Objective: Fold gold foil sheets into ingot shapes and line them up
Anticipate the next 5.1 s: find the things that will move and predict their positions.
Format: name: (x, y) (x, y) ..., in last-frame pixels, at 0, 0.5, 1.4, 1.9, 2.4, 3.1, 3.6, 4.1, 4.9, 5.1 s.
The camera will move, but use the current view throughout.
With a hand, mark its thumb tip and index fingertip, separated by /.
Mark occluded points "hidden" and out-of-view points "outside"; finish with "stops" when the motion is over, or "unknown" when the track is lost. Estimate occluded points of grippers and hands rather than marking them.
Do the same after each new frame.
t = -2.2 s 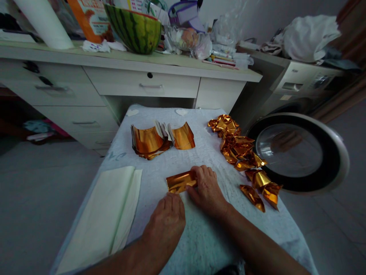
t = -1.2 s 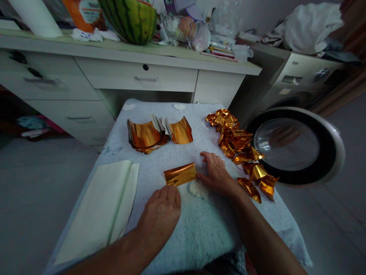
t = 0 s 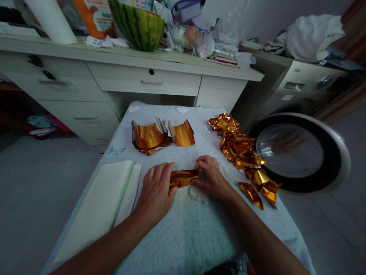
gold foil sheet with white backing: (184, 178) (185, 177) (185, 181) (187, 173) (180, 176) (184, 171) (184, 176) (183, 181) (185, 179) (185, 179)
left hand: (173, 184)/(176, 165) (173, 186)/(177, 188) (177, 179)/(175, 170) (169, 177)/(166, 164) (184, 182)/(186, 178) (176, 174)/(179, 169) (177, 176)/(177, 169) (172, 178)/(171, 168) (181, 191)/(188, 186) (187, 200)/(189, 187)
right hand: (193, 181)/(194, 172) (194, 181)/(196, 178) (196, 170)/(197, 171) (197, 168)/(201, 168) (190, 179)/(187, 176) (200, 167)/(198, 155) (199, 166)/(200, 170) (197, 172)/(196, 171) (193, 180)/(190, 179) (191, 187)/(190, 182)

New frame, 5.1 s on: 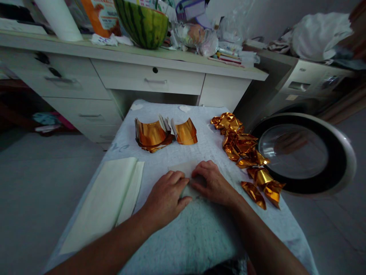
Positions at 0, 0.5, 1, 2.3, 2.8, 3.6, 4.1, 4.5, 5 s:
left hand: (189, 198)/(191, 185) (186, 190)/(189, 185) (189, 200)/(187, 189) (174, 182)/(176, 168) (173, 181)/(170, 172) (172, 180)/(172, 175) stops
right hand: (193, 185)/(192, 179) (191, 204)/(191, 179) (198, 192)/(192, 182) (196, 176)/(195, 176) (196, 176)/(192, 170) (196, 176)/(192, 171) (196, 174)/(193, 171) stops

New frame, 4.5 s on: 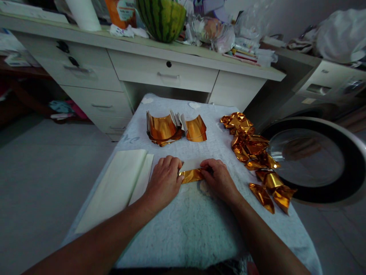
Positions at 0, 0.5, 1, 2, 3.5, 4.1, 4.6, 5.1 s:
left hand: (180, 175)/(181, 171) (179, 175)/(181, 171) (180, 176)/(183, 171) (180, 174)/(188, 159) (180, 174)/(187, 158) (180, 174)/(184, 160) (179, 175)/(183, 168) (187, 184)/(192, 180)
right hand: (203, 171)/(200, 168) (203, 170)/(200, 168) (203, 171)/(200, 169) (203, 171)/(200, 169) (204, 171)/(199, 170) (204, 171)/(199, 171) (204, 171)/(199, 167) (205, 170)/(202, 160)

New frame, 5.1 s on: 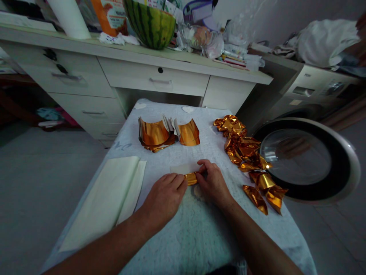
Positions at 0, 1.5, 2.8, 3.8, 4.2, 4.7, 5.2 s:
gold foil sheet with white backing: (186, 175) (186, 175) (179, 177) stops
left hand: (181, 189)/(186, 185) (187, 198)/(192, 184) (173, 178)/(171, 165) (173, 179)/(175, 174) (172, 178)/(173, 172) (175, 179)/(179, 181) (177, 183)/(179, 181)
right hand: (199, 174)/(196, 165) (198, 177)/(190, 173) (188, 182)/(181, 180) (187, 184)/(179, 180) (187, 183)/(180, 181) (186, 181)/(181, 178) (186, 182)/(184, 178)

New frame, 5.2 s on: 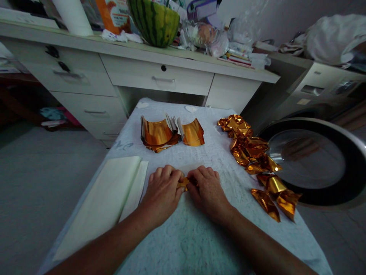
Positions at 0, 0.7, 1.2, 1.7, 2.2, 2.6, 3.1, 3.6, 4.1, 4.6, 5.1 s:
gold foil sheet with white backing: (184, 180) (187, 180) (192, 178) (192, 177) (192, 178) (191, 178) (192, 178) (194, 170) (192, 169) (186, 166) (188, 169)
left hand: (180, 186)/(182, 183) (175, 190)/(182, 185) (175, 190)/(182, 185) (175, 190)/(181, 186) (181, 184)/(182, 184) (179, 184)/(181, 177) (180, 183)/(180, 163) (180, 174)/(178, 157) (179, 169)/(180, 166) (172, 164)/(167, 161) (177, 167)/(176, 159)
right hand: (190, 184)/(188, 180) (189, 186)/(189, 173) (203, 182)/(204, 164) (210, 180)/(206, 163) (204, 174)/(207, 170) (204, 177)/(205, 173) (205, 178)/(206, 179) (205, 175)/(205, 174) (201, 176)/(198, 172) (198, 169)/(204, 158) (201, 169)/(205, 161)

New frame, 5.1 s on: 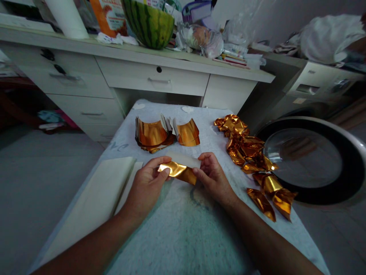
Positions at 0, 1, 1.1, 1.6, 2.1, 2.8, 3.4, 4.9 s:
gold foil sheet with white backing: (182, 169) (179, 176) (180, 178) (181, 176) (182, 175) (182, 176) stops
left hand: (171, 167)/(171, 160) (173, 182)/(181, 184) (175, 184)/(183, 185) (181, 188)/(182, 191) (181, 184)/(181, 190) (180, 183)/(181, 187) (179, 183)/(180, 185) (175, 186)/(186, 182)
right hand: (195, 168)/(200, 161) (187, 191)/(181, 192) (189, 192)/(185, 191) (189, 189)/(188, 187) (189, 184)/(190, 185) (189, 183)/(190, 185) (189, 183)/(190, 185) (195, 184)/(190, 171)

